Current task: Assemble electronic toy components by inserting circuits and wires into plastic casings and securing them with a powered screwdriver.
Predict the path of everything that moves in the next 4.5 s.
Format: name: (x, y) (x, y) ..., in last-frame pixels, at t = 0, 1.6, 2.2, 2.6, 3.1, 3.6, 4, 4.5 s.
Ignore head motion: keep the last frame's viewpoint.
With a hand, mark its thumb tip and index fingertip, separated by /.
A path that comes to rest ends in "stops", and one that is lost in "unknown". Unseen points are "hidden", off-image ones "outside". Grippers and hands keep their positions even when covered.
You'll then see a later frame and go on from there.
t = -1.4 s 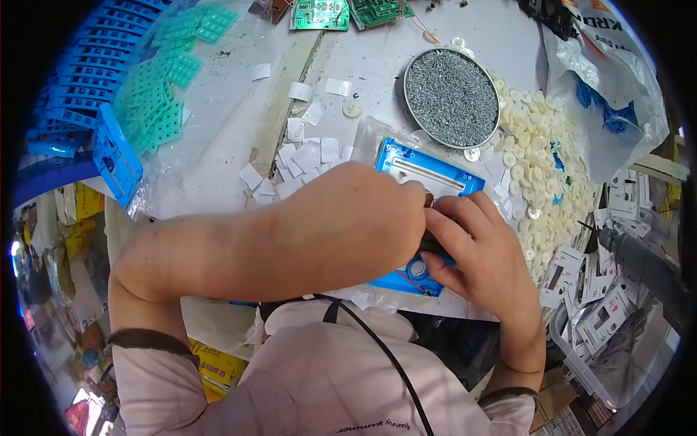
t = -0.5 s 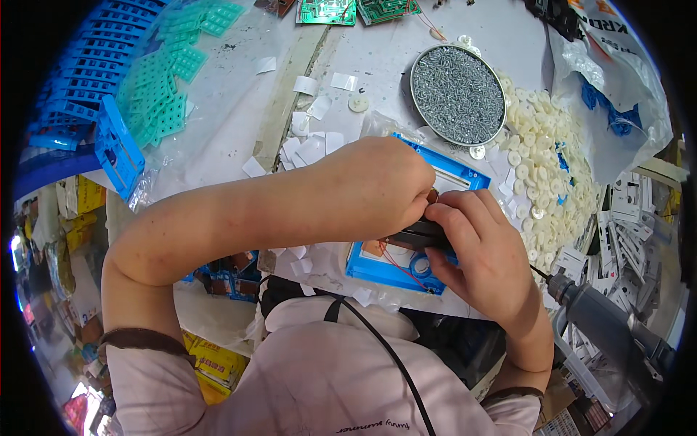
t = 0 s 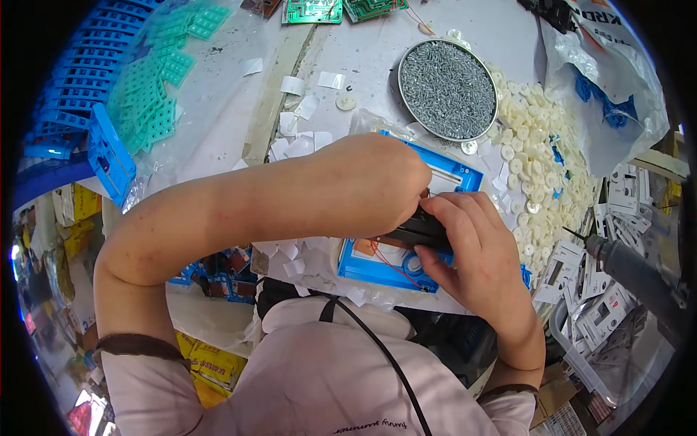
black plastic mechanism: (416, 227) (436, 230) (422, 225) (420, 225) (422, 226) (426, 229) (443, 228) (443, 228)
gray electric screwdriver: (645, 283) (580, 370) (638, 252) (569, 314) (535, 308) (532, 328) (560, 353) (550, 339)
left hand: (407, 200)/(394, 196) (408, 268)/(426, 256) (388, 238)/(401, 203) (385, 246)/(404, 209) (394, 248)/(408, 210) (395, 255)/(408, 215) (411, 244)/(419, 223) (401, 261)/(397, 214)
right hand: (430, 248)/(429, 198) (510, 414)/(625, 341) unknown

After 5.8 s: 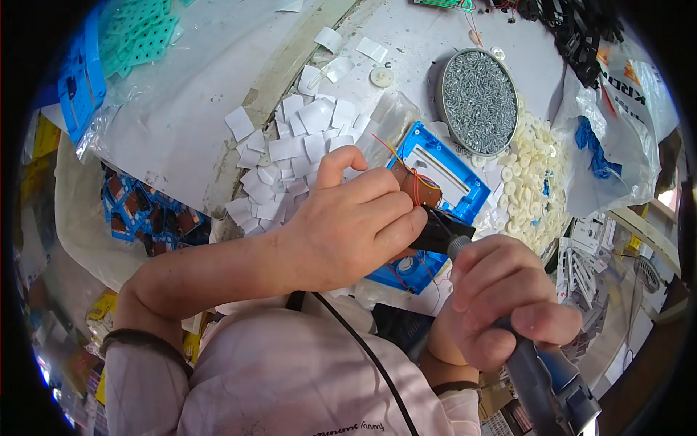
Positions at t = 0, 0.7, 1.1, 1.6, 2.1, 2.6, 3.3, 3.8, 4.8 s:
blue plastic casing with circuit board: (427, 207) (427, 207) (427, 207) (427, 207) (427, 207) (427, 207) (427, 207) (427, 207) (328, 197)
black plastic mechanism: (438, 231) (437, 233) (453, 205) (457, 187) (462, 186) (481, 194) (481, 194) (481, 194) (312, 125)
gray electric screwdriver: (523, 354) (614, 326) (614, 326) (614, 326) (614, 326) (626, 318) (609, 344) (612, 276) (642, 337)
left hand: (402, 251)/(417, 218) (392, 247)/(418, 209) (400, 213)/(423, 144) (399, 216)/(439, 169) (418, 202)/(442, 169) (477, 104)/(470, 97) (450, 233)/(469, 231) (440, 199)/(462, 183) (283, 156)/(280, 112)
right hand: (464, 360)/(521, 321) (579, 385)/(630, 358) (468, 223)/(474, 193) (469, 195)/(490, 175) (455, 201)/(466, 174) (597, 366)/(658, 274) (594, 363)/(627, 319) (576, 223)/(590, 199) (581, 158)/(576, 144)

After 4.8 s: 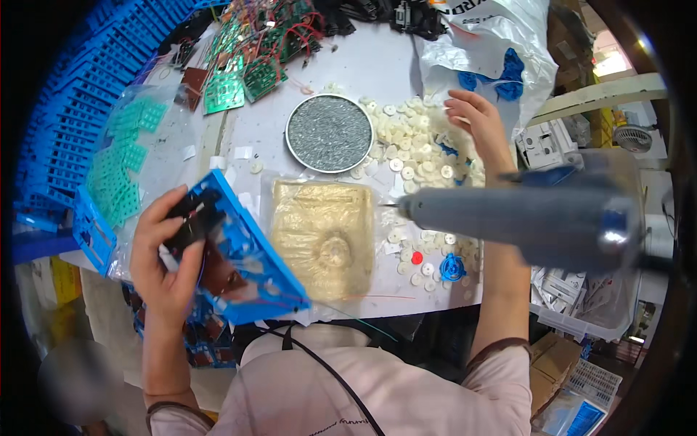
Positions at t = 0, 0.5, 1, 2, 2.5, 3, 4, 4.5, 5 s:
blue plastic casing with circuit board: (234, 251) (176, 312) hidden hidden hidden hidden hidden hidden hidden
black plastic mechanism: (194, 221) (155, 271) hidden hidden hidden hidden hidden hidden hidden
round blue plastic knob: hidden hidden (417, 149) (325, 244) (324, 248) (326, 255) (359, 256) (359, 256) hidden
blue plastic casing with keypad holes: hidden hidden hidden hidden hidden hidden (190, 205) (297, 250) (313, 249)
white printed faceplate: hidden hidden hidden hidden hidden hidden hidden (564, 195) (328, 265)
left hand: (196, 239)/(179, 222) (159, 281)/(149, 262) (239, 311)/(234, 288) (332, 291)/(338, 262) (329, 302)/(337, 269) (47, 157)/(42, 186) (136, 220)/(143, 199) (262, 234)/(266, 207) (263, 247)/(284, 217)
right hand: (457, 99)/(451, 91) (455, 79)/(464, 64) (420, 155)/(425, 138) (349, 240)/(357, 239) (353, 277)/(347, 259) (355, 276)/(351, 260) (502, 229)/(514, 214) (568, 208)/(570, 202) (363, 305)/(363, 272)

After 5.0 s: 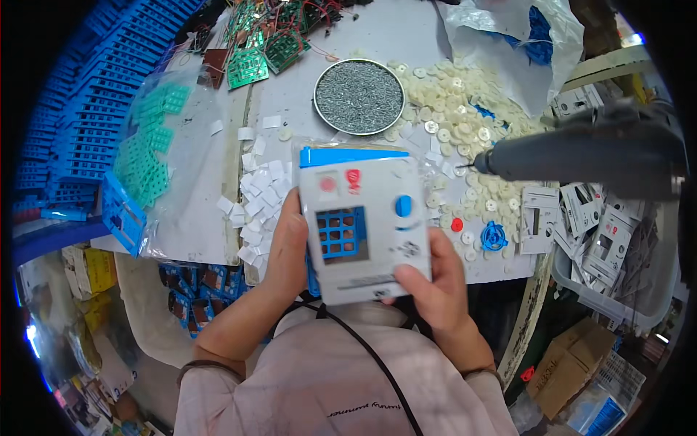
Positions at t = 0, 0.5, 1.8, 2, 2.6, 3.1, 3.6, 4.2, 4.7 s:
blue plastic casing with keypad holes: (348, 213) (346, 226) (342, 226) (341, 227) (335, 226) (349, 219) (355, 211) (343, 179) (331, 183)
white printed faceplate: (365, 230) (333, 232) (323, 242) (321, 243) (319, 242) (343, 233) (347, 226) (338, 192) (323, 195)
left hand: (295, 210)/(319, 182) (301, 222)/(274, 175) (279, 230)/(259, 177) (278, 231)/(255, 181) (278, 234)/(254, 185) (291, 217)/(292, 193) (289, 184)/(306, 197) (278, 182)/(301, 192) (261, 186)/(294, 196)
right hand: (401, 272)/(402, 237) (392, 237)/(378, 196) (380, 234)/(362, 205) (376, 237)/(359, 206) (354, 247)/(353, 202) (379, 241)/(377, 192) (387, 235)/(389, 183) (370, 209)/(373, 167) (365, 275)/(362, 199)

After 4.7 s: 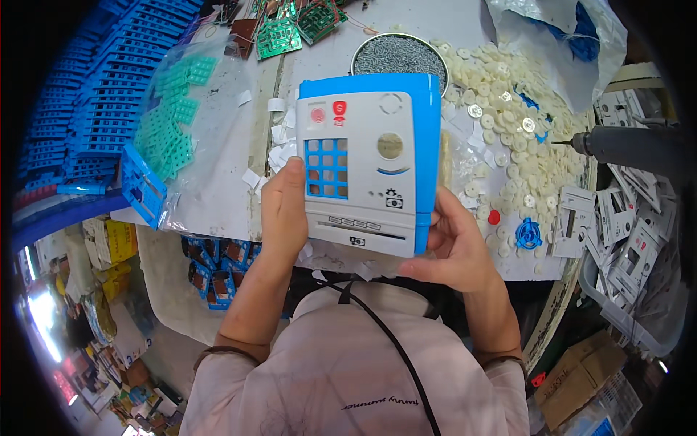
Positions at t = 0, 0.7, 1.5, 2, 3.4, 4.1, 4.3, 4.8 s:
blue plastic casing with keypad holes: (368, 160) (361, 172) (362, 167) (368, 209) (390, 185) stops
white printed faceplate: (358, 173) (332, 186) (339, 173) (363, 230) (388, 173) (391, 149) stops
small white plastic gear: hidden hidden hidden hidden hidden hidden (439, 149) (412, 197)
left hand: (290, 159)/(326, 171) (371, 261)/(281, 142) (377, 247)/(267, 136) (290, 199)/(314, 177) (348, 183)/(334, 135) (386, 235)/(400, 212) (390, 208)/(393, 194) (401, 210)/(405, 202)
right hand: (397, 264)/(400, 181) (370, 284)/(372, 210) (381, 283)/(386, 204) (427, 185)/(419, 161) (417, 211)/(430, 167) (477, 110)/(477, 106) (449, 144)/(444, 145) (419, 198)/(421, 199)

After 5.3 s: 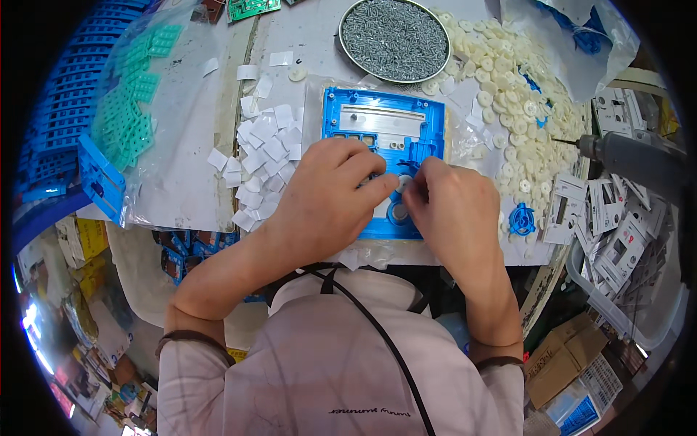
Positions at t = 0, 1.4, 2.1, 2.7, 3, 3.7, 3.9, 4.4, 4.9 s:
gray electric screwdriver: (637, 161) (637, 161) (620, 183) (618, 204) (616, 202) (558, 310) (563, 305) (579, 284) (547, 251)
left hand: (365, 199)/(391, 181) (372, 206)/(399, 189) (386, 210)/(384, 201) (388, 44)/(377, 33) (393, 54)/(387, 46) (410, 251)/(417, 239) (412, 251)/(413, 226) (390, 236)/(399, 195) (392, 230)/(392, 205)
right hand: (412, 186)/(426, 190) (598, 236)/(612, 217) unknown

